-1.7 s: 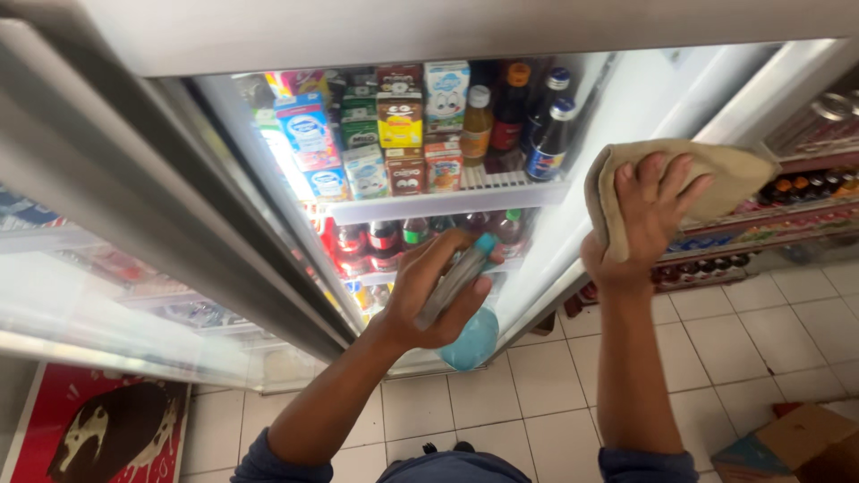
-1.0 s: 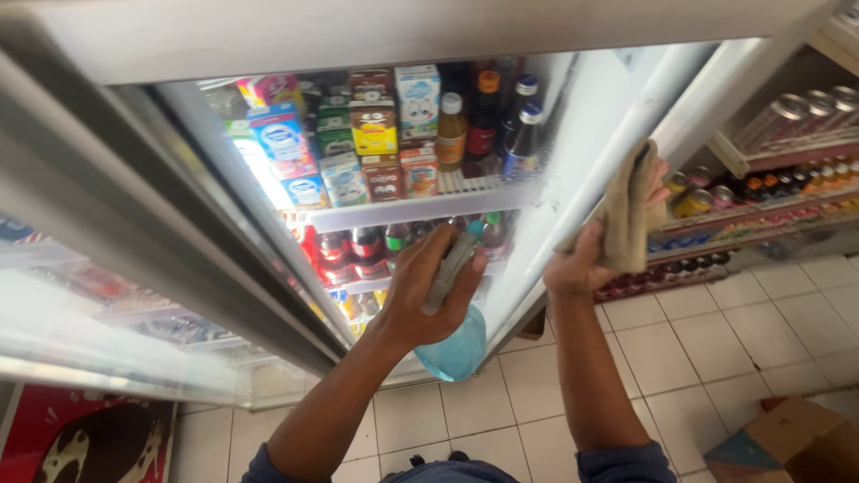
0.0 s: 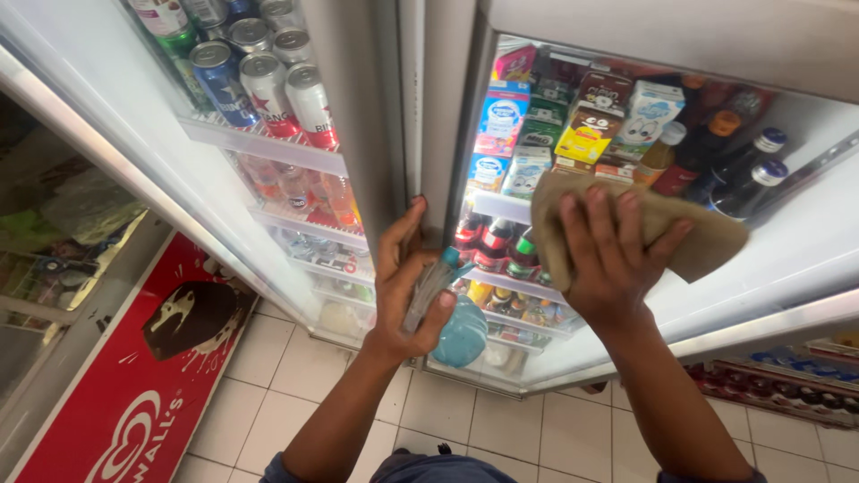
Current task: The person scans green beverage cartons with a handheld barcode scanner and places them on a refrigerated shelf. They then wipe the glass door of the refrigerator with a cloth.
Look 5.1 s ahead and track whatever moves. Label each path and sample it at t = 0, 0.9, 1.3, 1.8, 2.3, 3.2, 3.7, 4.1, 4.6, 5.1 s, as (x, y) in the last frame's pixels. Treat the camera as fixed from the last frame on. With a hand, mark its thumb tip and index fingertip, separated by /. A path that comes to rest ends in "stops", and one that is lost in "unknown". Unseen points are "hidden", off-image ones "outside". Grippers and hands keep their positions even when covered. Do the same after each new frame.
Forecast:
blue spray bottle: (452, 318) (441, 338) (465, 342) (448, 343) (557, 368) (655, 403) (506, 370) (502, 377) (638, 412) (620, 411)
khaki cleaning cloth: (628, 228) (603, 155) (546, 248) (536, 213) (566, 227) (767, 306) (552, 185) (512, 251) (711, 333) (723, 399)
left hand: (446, 289)/(450, 264) (435, 309)/(448, 285) (449, 315)/(458, 285) (453, 322)/(450, 298) (562, 360)/(559, 317) (683, 411)/(672, 369) (497, 368)/(489, 317) (492, 367)/(491, 331) (675, 416)/(669, 382) (656, 389)/(654, 376)
right hand: (552, 233)/(566, 195) (542, 226)/(494, 188) (539, 290)/(490, 268) (516, 270)/(463, 247) (580, 280)/(535, 257) (683, 322)/(711, 280) (506, 226)/(488, 167) (496, 280)/(467, 254) (662, 347)/(666, 321) (761, 426)/(768, 401)

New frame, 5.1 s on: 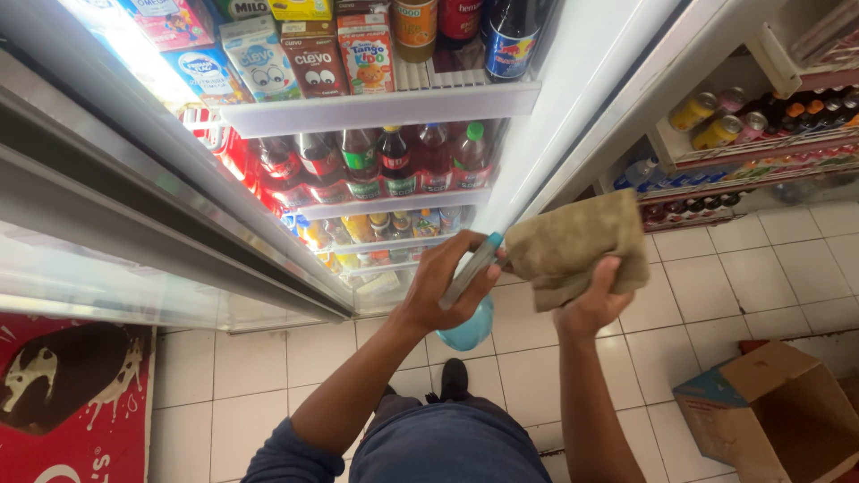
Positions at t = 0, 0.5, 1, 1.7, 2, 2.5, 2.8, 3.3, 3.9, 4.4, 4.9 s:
blue spray bottle: (467, 303) (402, 298) (280, 334) (454, 294) (449, 299) (311, 316) (273, 327) (276, 339) (277, 341) (275, 346) (415, 329)
khaki cleaning cloth: (580, 246) (537, 229) (268, 224) (537, 194) (519, 219) (366, 206) (315, 223) (418, 207) (398, 238) (310, 223) (414, 220)
left hand: (495, 267)/(494, 253) (407, 254)/(399, 250) (241, 323)/(241, 300) (468, 295)/(465, 262) (461, 286)/(455, 259) (295, 312)/(291, 287) (243, 317)/(247, 291) (267, 309)/(269, 290) (263, 313)/(274, 295) (256, 320)/(271, 304) (417, 308)/(410, 289)
right hand: (613, 259)/(619, 231) (529, 246)/(552, 202) (249, 249)/(219, 212) (495, 202)/(496, 179) (493, 226)/(510, 200) (329, 236)/(310, 195) (294, 250)/(255, 229) (376, 229)/(371, 198) (393, 255)/(352, 252) (303, 269)/(280, 259) (414, 259)/(389, 254)

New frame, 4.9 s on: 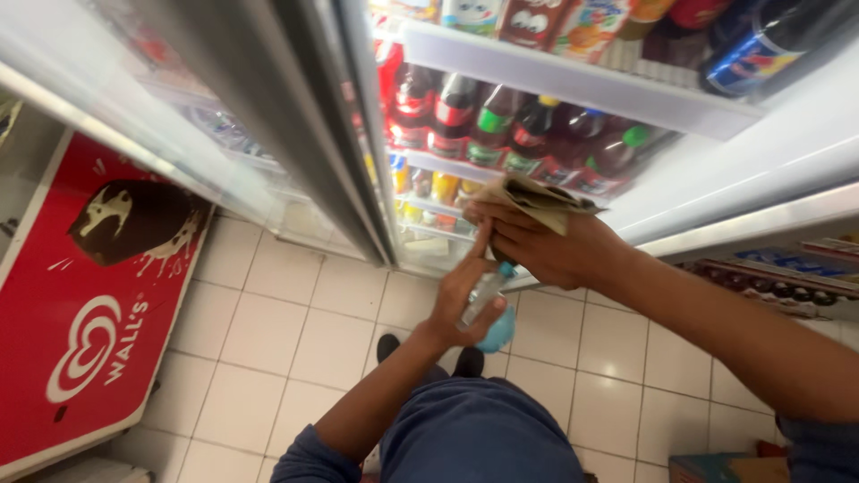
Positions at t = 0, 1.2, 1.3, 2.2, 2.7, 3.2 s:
blue spray bottle: (493, 317) (533, 325) (506, 321) (478, 318) (533, 331) (480, 314)
khaki cleaning cloth: (532, 207) (583, 256) (550, 245) (493, 246) (589, 274) (560, 266)
left hand: (504, 298)/(500, 274) (559, 326)/(553, 300) (530, 314)/(523, 289) (481, 288)/(479, 271) (544, 301)/(541, 285) (481, 272)/(474, 276)
right hand: (515, 246)/(491, 231) (529, 263)/(530, 242) (502, 258)/(497, 235) (480, 261)/(452, 239) (588, 289)/(554, 275) (552, 284)/(522, 268)

